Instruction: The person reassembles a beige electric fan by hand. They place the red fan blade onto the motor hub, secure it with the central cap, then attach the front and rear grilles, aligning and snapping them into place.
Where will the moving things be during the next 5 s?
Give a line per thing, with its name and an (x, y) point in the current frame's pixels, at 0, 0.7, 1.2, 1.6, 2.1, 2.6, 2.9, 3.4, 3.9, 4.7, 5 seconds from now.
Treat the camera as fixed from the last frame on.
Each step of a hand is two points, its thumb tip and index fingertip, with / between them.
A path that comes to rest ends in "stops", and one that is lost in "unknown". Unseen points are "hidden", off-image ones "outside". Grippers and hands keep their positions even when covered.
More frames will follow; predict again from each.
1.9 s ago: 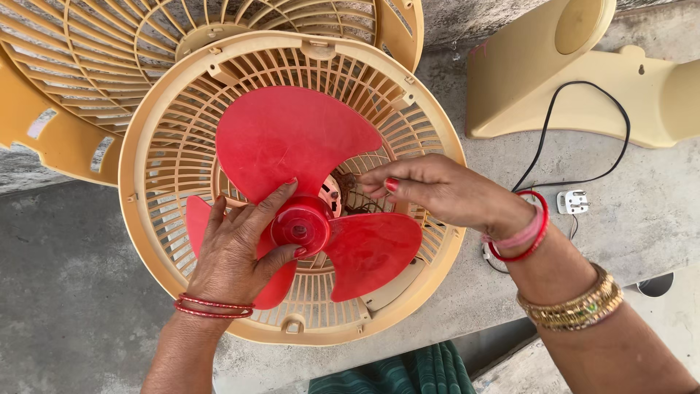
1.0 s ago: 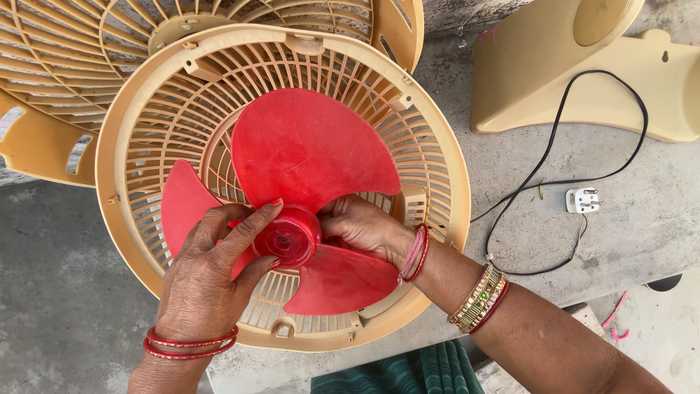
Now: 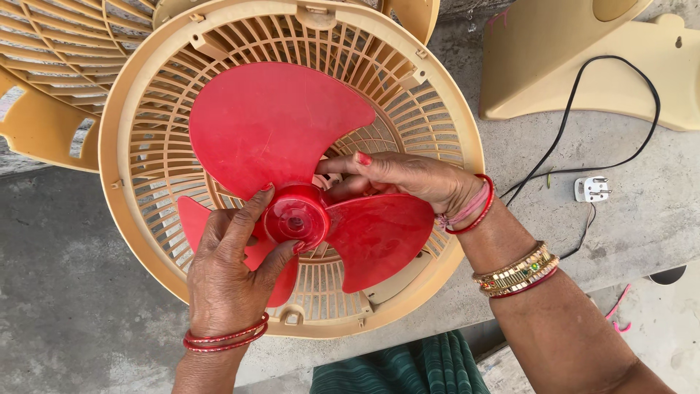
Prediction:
beige rear fan grille with motor: (291, 170) (294, 167) (298, 166) (305, 165) (303, 163) (300, 165) (297, 165) (298, 168) stops
left hand: (300, 252)/(268, 188) (297, 232)/(253, 220) (305, 231)/(276, 184) (304, 232)/(271, 188) (299, 231)/(265, 187) (292, 230)/(257, 189) (289, 231)/(255, 188) (289, 234)/(257, 190) stops
right hand: (357, 154)/(324, 168) (352, 235)/(333, 215) (326, 214)/(316, 206) (324, 214)/(311, 203) (319, 208)/(309, 197) (315, 203)/(307, 190) (312, 205)/(306, 191) (313, 207)/(306, 194) (317, 209)/(308, 196) (313, 207)/(304, 204) (317, 207)/(309, 203)

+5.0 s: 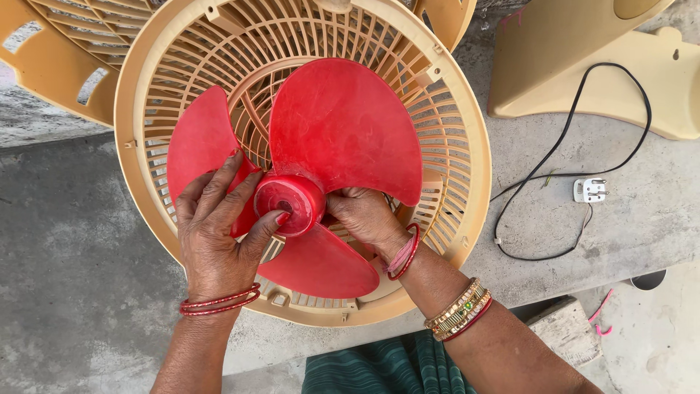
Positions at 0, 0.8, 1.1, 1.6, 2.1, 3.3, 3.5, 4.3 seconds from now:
red three-blade fan propeller: (289, 204) (289, 205) (294, 202) (301, 199) (302, 196) (315, 207) stops
beige rear fan grille with motor: (303, 156) (303, 166) (304, 161) (307, 158) (290, 170) (298, 194) (299, 193) (303, 178)
left hand: (289, 221)/(259, 175) (291, 223)/(259, 182) (295, 222)/(262, 180) (300, 219)/(266, 177) (305, 216)/(264, 182) (130, 209)/(163, 211) (126, 206)/(158, 206) (128, 173)/(155, 180)
right hand: (317, 195)/(309, 191) (312, 195)/(303, 185) (316, 193)/(306, 184) (324, 191)/(314, 184) (379, 210)/(365, 188) (433, 117)/(433, 109) (437, 104)/(430, 99) (447, 112)/(441, 101)

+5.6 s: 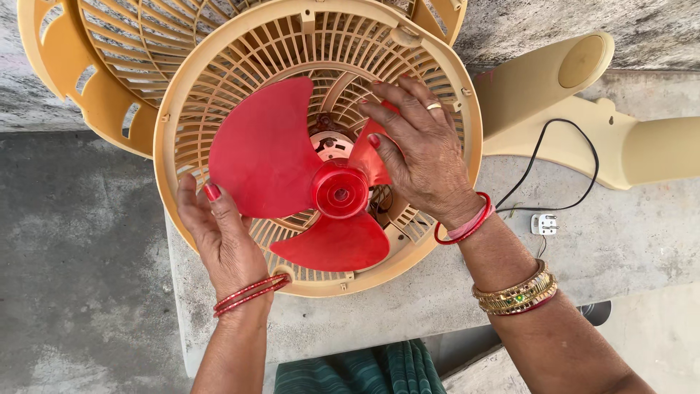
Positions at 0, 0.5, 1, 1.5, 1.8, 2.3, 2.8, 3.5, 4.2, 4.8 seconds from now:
left hand: (215, 192)/(187, 175) (164, 208)/(146, 182) (232, 211)/(195, 191) (217, 215)/(197, 199) (161, 228)/(144, 210) (207, 218)/(184, 198) (202, 231)/(186, 214) (177, 229)/(165, 212) (200, 222)/(185, 203) (218, 220)/(205, 205)
right hand: (367, 139)/(361, 103) (377, 305)/(376, 269) (376, 162)/(366, 103) (360, 150)/(352, 118) (391, 308)/(388, 275) (392, 226)/(384, 189) (390, 196)/(399, 149) (392, 338)/(385, 287) (374, 203)/(383, 158) (347, 168)/(334, 120)

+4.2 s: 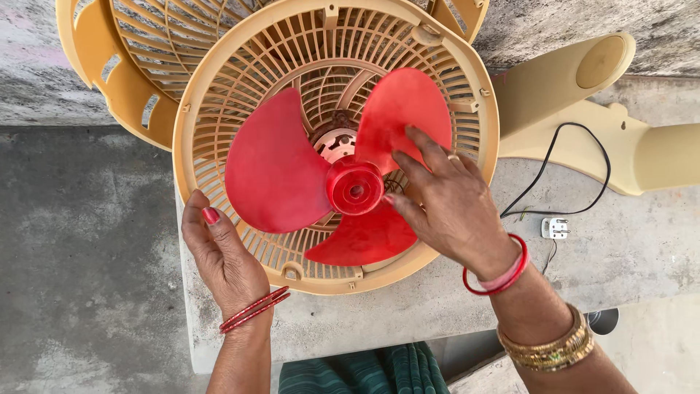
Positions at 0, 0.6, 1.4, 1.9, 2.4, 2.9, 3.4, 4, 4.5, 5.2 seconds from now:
red three-blade fan propeller: (354, 187) (363, 187) (345, 191) (353, 185) (356, 199) (348, 203) (348, 197) (349, 193) (347, 195) (346, 198)
beige rear fan grille with motor: (336, 146) (336, 146) (336, 146) (336, 146) (341, 159) (341, 167) (338, 161) (338, 153) (339, 151) (340, 141)
left hand: (214, 213)/(197, 195) (232, 212)/(217, 198) (234, 214)/(212, 193) (266, 209)/(201, 198) (187, 189)/(188, 175) (188, 197)/(191, 181) (184, 196)/(185, 180) (172, 196)/(187, 176) (168, 197)/(183, 174) (176, 196)/(179, 183)
right hand: (389, 200)/(398, 155) (365, 163)/(354, 112) (348, 214)/(332, 176) (359, 227)/(333, 195) (353, 235)/(332, 189) (356, 237)/(326, 200) (347, 239)/(339, 179) (356, 231)/(343, 166) (332, 231)/(340, 176) (357, 223)/(328, 188)

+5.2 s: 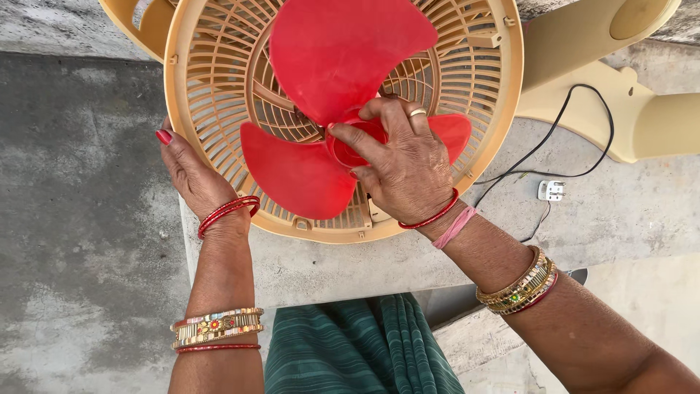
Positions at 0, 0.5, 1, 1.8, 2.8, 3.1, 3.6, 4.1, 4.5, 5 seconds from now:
red three-blade fan propeller: (352, 142) (354, 138) (345, 142) (339, 141) (324, 145) (324, 145) (324, 145) (307, 157) stops
beige rear fan grille with motor: (343, 82) (338, 88) (334, 99) (329, 108) (321, 148) (321, 148) (296, 125) (288, 124) (288, 125) (290, 118)
beige front fan grille with spiral ribs: (142, 22) (142, 22) (142, 22) (142, 22) (142, 22) (142, 22) outside outside outside hidden
left hand: (163, 134)/(165, 123) (160, 138)/(166, 123) (153, 140)/(167, 135) (148, 137)/(171, 138) (258, 118)/(271, 94) (261, 14)/(262, 1) outside outside (302, 0)/outside (309, 13)/outside
right hand: (363, 170)/(336, 128) (351, 170)/(365, 115) (494, 72)/(568, 21) (490, 54)/(490, 44) (439, 208)/(434, 161) outside outside outside outside unknown

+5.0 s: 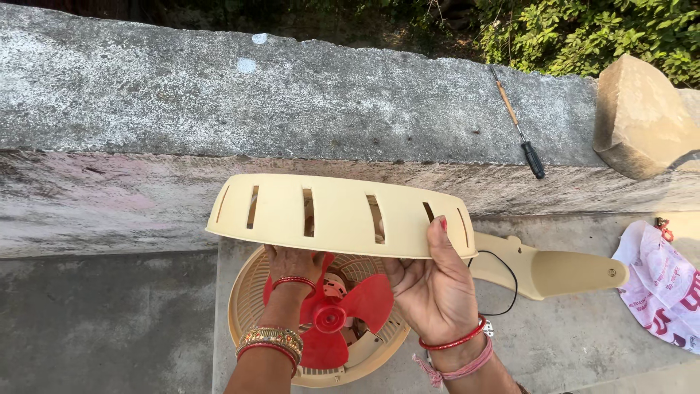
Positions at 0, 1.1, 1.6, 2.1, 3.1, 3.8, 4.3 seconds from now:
red three-blade fan propeller: (329, 317) (342, 388) stops
beige rear fan grille with motor: (320, 303) (364, 329) stops
beige front fan grille with spiral ribs: (341, 216) (369, 339) (368, 340) (364, 372) outside outside outside
left hand: (325, 251)/(304, 224) (204, 356)/(224, 337) outside/(142, 333) outside/(117, 354) outside outside outside
right hand: (440, 225)/(426, 209) outside/(522, 364) (605, 338)/(540, 301) (604, 369)/(541, 330) (602, 364)/(575, 329) (631, 356)/(577, 313) (596, 361)/(544, 339)

